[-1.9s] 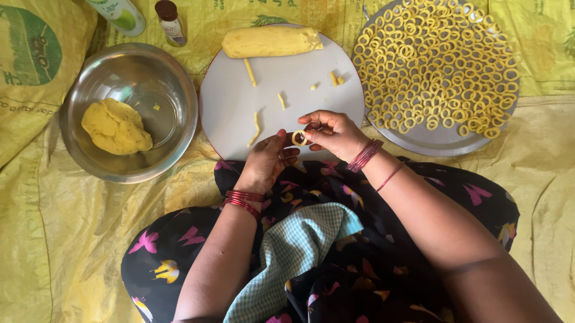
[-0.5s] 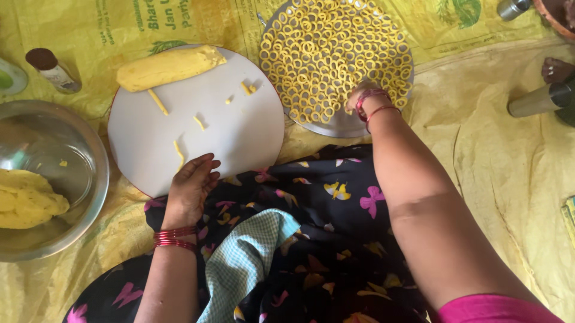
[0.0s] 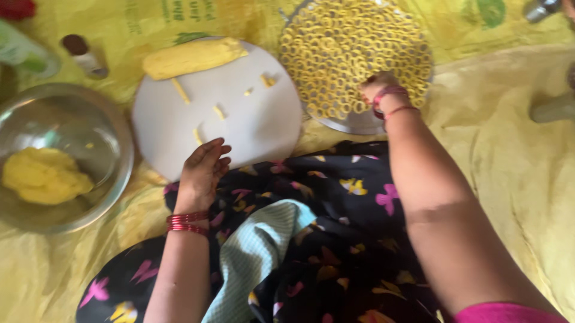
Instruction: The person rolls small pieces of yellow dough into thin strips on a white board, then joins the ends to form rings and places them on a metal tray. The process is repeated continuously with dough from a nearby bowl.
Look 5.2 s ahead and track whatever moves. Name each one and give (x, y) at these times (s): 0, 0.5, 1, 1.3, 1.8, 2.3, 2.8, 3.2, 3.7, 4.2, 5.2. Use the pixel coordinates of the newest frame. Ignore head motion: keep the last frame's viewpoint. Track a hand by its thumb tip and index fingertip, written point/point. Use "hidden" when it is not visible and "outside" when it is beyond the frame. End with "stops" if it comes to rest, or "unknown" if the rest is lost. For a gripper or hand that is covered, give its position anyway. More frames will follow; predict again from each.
long thin yellow dough strip: (198, 135) (198, 135) (198, 135) (198, 162) (239, 141) (232, 144) (204, 157) (206, 158) (251, 139) (250, 142) (246, 141)
short yellow dough piece: (219, 111) (219, 111) (222, 100) (220, 96) stops
left hand: (216, 145)/(221, 139) (106, 170)/(120, 156) (112, 162)/(123, 151) (138, 156)/(145, 148) (153, 159)/(157, 152) (160, 162)/(161, 155) (203, 170)/(194, 154) (201, 168)/(195, 158) (193, 161)/(187, 148) (181, 160)/(173, 145) (181, 159)/(174, 145)
right hand: (359, 85)/(363, 88) (274, 118)/(271, 115) (225, 93)/(224, 91) (201, 145)/(187, 144) (276, 130)/(273, 122) (239, 144)/(237, 140) (216, 150)/(206, 143) (214, 161)/(205, 153) (255, 130)/(259, 129) (242, 174)/(252, 142) (231, 178)/(249, 141)

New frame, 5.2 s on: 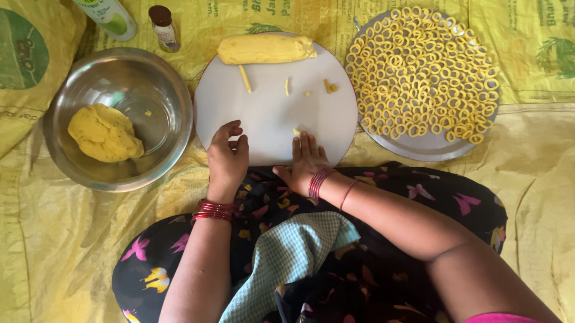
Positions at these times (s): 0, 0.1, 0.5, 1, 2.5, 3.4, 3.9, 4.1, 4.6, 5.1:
long thin yellow dough strip: (297, 134) (297, 133) (296, 131) hidden hidden (306, 122) (305, 120) (308, 118) (315, 112) (322, 106)
right hand: (278, 166)/(299, 134) (279, 153)/(303, 123) (276, 161)/(297, 130) (278, 155)/(295, 127) (291, 142)/(300, 114) (320, 118)/(326, 109) (294, 137)/(308, 106) (290, 141)/(304, 106) (296, 134)/(310, 100) (305, 125)/(324, 95)

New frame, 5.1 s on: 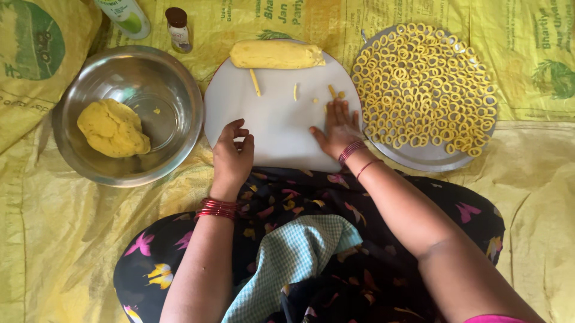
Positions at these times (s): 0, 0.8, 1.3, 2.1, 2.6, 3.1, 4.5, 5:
long thin yellow dough strip: (326, 111) (307, 121) (308, 126) (308, 122) (306, 128) (305, 129) (317, 141) (323, 135)
right hand: (309, 129)/(329, 100) (290, 152)/(298, 125) (311, 142)/(325, 138) (296, 165)/(305, 133) (297, 172)/(308, 136) (301, 175)/(307, 139) (327, 149)/(337, 140) (296, 164)/(307, 131)

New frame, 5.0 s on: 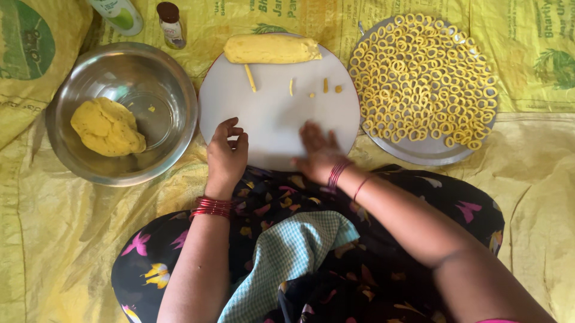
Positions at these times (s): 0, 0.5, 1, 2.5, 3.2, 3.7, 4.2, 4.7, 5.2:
long thin yellow dough strip: (320, 132) (326, 125) (332, 118) (316, 148) (302, 150) (295, 138) (289, 146) (295, 146) (295, 144)
left hand: (244, 136)/(235, 121) (244, 136)/(235, 120) (244, 135)/(236, 120) (284, 147)/(299, 141) (298, 172)/(301, 170) (288, 160)/(293, 154) (289, 159)/(293, 150) (295, 161)/(295, 149) (294, 162)/(289, 149)
right hand: (293, 162)/(303, 128) (291, 166)/(297, 131) (323, 137)/(341, 105) (327, 141)/(318, 145) (314, 145)/(311, 140) (313, 146)/(312, 138) (303, 158)/(307, 142) (309, 151)/(310, 135) (318, 145)/(318, 132)

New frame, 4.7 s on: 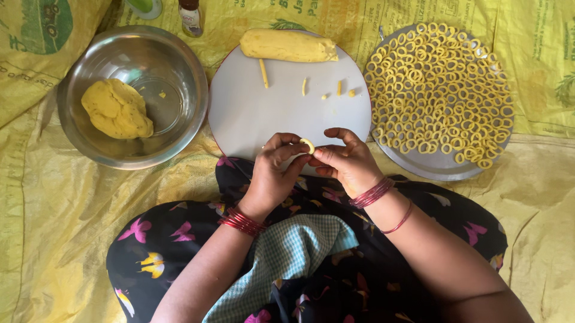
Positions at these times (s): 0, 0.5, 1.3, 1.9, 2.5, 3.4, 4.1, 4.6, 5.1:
left hand: (306, 159)/(308, 147) (305, 160)/(302, 147) (304, 159)/(306, 147) (293, 144)/(297, 137) (298, 150)/(305, 147) (294, 148)/(304, 146) (287, 143)/(302, 140) (290, 143)/(295, 141) (294, 147)/(298, 144)
right hand: (322, 150)/(324, 135) (331, 146)/(333, 133) (339, 137)/(334, 134) (327, 142)/(322, 140) (326, 143)/(324, 138) (329, 137)/(333, 121) (331, 125)/(327, 124) (311, 148)/(305, 137) (308, 152)/(306, 142)

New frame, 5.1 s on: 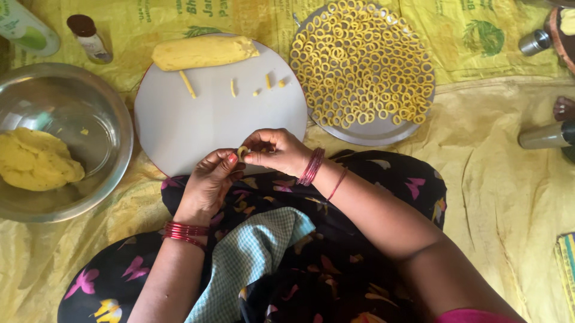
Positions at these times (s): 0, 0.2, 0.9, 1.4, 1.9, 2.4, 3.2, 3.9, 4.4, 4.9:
long thin yellow dough strip: (243, 153) (286, 114) (384, 112) hidden hidden hidden hidden hidden hidden hidden
short yellow dough piece: (233, 87) (233, 87) (233, 87) (233, 87) (233, 87) (236, 92) (259, 101) (278, 128) (279, 124) (279, 119)
tiny yellow dough bit: (256, 92) (256, 92) (256, 92) (256, 92) (257, 92) hidden hidden (276, 120) hidden hidden
left hand: (231, 157)/(236, 153) (231, 159)/(236, 152) (227, 157)/(234, 153) (254, 167)/(245, 154) (266, 184)/(256, 183) (257, 174)/(250, 167) (262, 177)/(254, 167) (276, 180)/(262, 187) (268, 190)/(260, 186) (264, 174)/(256, 171)
right hand: (246, 159)/(242, 149) (294, 119)/(294, 110) (384, 118)/(383, 112) (350, 99)/(345, 91) (259, 92)/(257, 92) (242, 90)/(239, 89) (265, 99)/(261, 93) (296, 115)/(291, 109) (282, 124)/(276, 122) (278, 118)/(277, 111)

